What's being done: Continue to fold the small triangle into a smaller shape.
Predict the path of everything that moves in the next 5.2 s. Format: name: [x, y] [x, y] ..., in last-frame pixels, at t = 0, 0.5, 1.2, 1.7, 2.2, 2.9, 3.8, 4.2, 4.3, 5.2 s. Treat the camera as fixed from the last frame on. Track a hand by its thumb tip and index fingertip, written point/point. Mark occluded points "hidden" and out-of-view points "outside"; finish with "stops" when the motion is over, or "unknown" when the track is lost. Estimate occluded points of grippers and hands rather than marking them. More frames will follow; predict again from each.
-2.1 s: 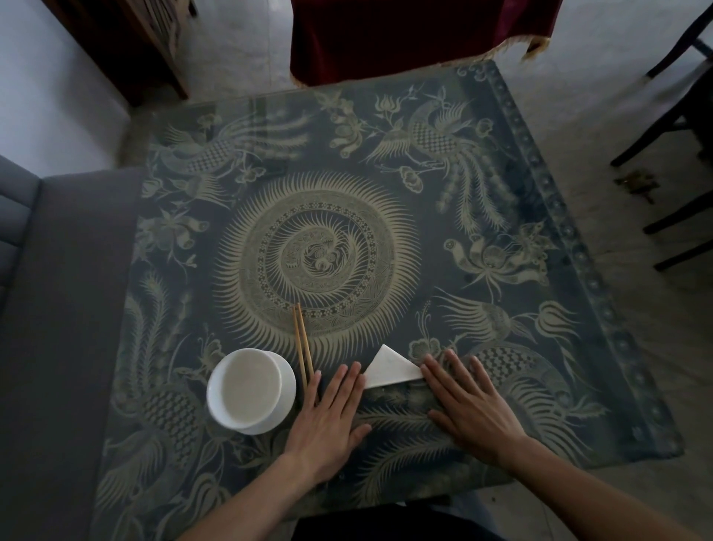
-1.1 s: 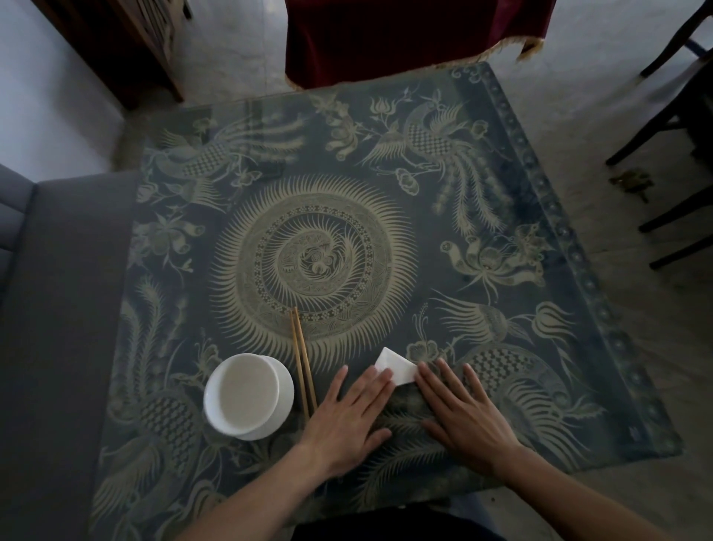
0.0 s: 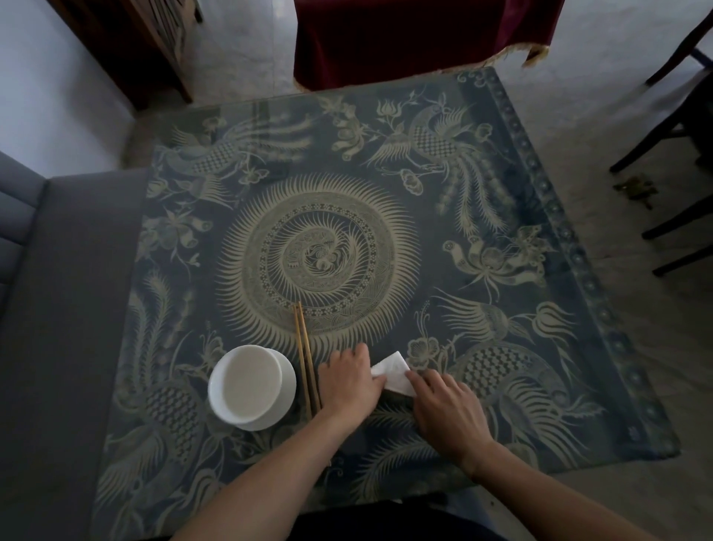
left hand: [384, 370]/[363, 359] [371, 367]/[364, 362] [383, 375]/[389, 366] [383, 393]/[390, 385] [382, 401]/[386, 382] [376, 394]/[385, 384] [378, 405]/[386, 392] [371, 425]/[385, 392] [372, 429]/[386, 393] [386, 434]/[384, 379]
right hand: [418, 413]/[413, 383] [411, 410]/[401, 375] [403, 398]/[395, 362] [417, 433]/[398, 398] [417, 436]/[397, 403] [421, 447]/[399, 406] [423, 422]/[403, 392] [398, 405]/[392, 363] stops

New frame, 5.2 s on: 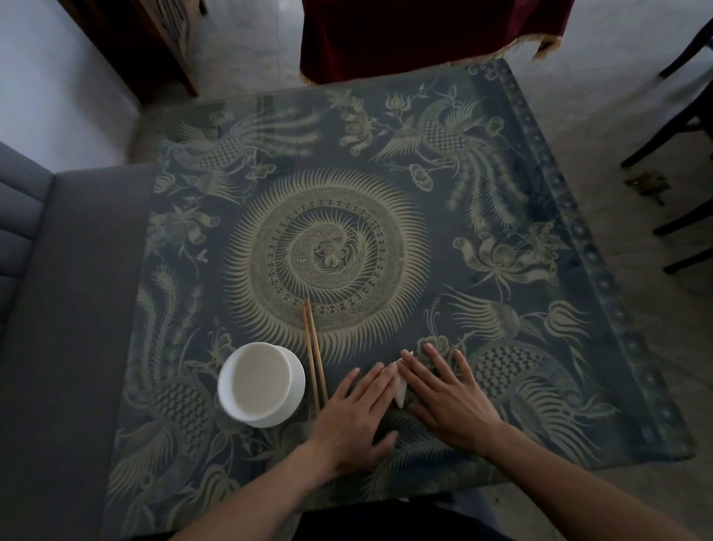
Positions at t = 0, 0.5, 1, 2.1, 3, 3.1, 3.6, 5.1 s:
white folded paper napkin: [400, 384] [397, 379] [400, 383] [397, 383] [395, 382] [397, 382] [402, 380] [376, 376]
left hand: [395, 432]/[393, 378] [395, 449]/[390, 390] [394, 438]/[395, 376] [392, 433]/[387, 368] [390, 409]/[384, 384] [391, 376]/[381, 359] [394, 367]/[387, 365] [380, 362]/[369, 343]
right hand: [412, 405]/[405, 362] [413, 406]/[406, 361] [410, 407]/[403, 358] [411, 412]/[402, 364] [410, 399]/[397, 360] [409, 395]/[396, 361] [405, 372]/[405, 352] [381, 378]/[384, 368]

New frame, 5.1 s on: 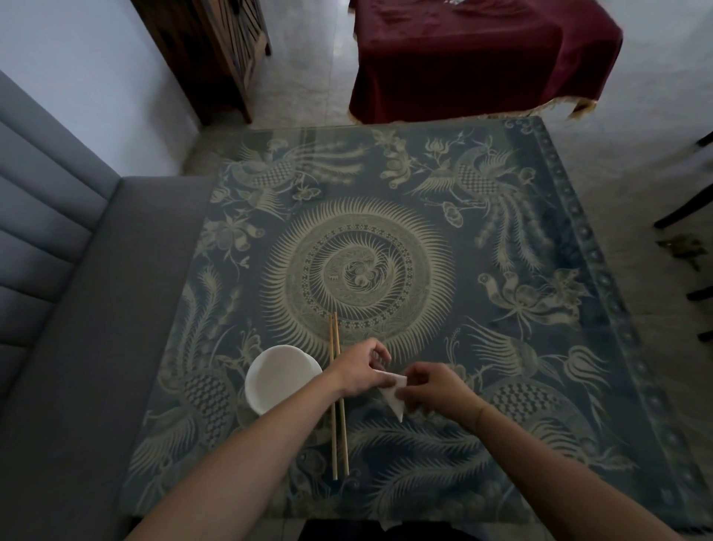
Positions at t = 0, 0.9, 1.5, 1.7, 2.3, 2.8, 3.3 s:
white folded paper napkin: [393, 393] [378, 383] [370, 380] stops
left hand: [398, 379]/[390, 360] [371, 354]/[371, 354] [364, 348]/[362, 350] [362, 350]/[361, 350] [358, 349]/[363, 346] [367, 376]/[362, 364] [370, 388]/[359, 360]
right hand: [398, 395]/[402, 386] [389, 375]/[389, 376] [379, 370]/[385, 374] [377, 369]/[384, 372] [374, 376]/[377, 362] [375, 378]/[381, 362] [381, 379]/[387, 370]

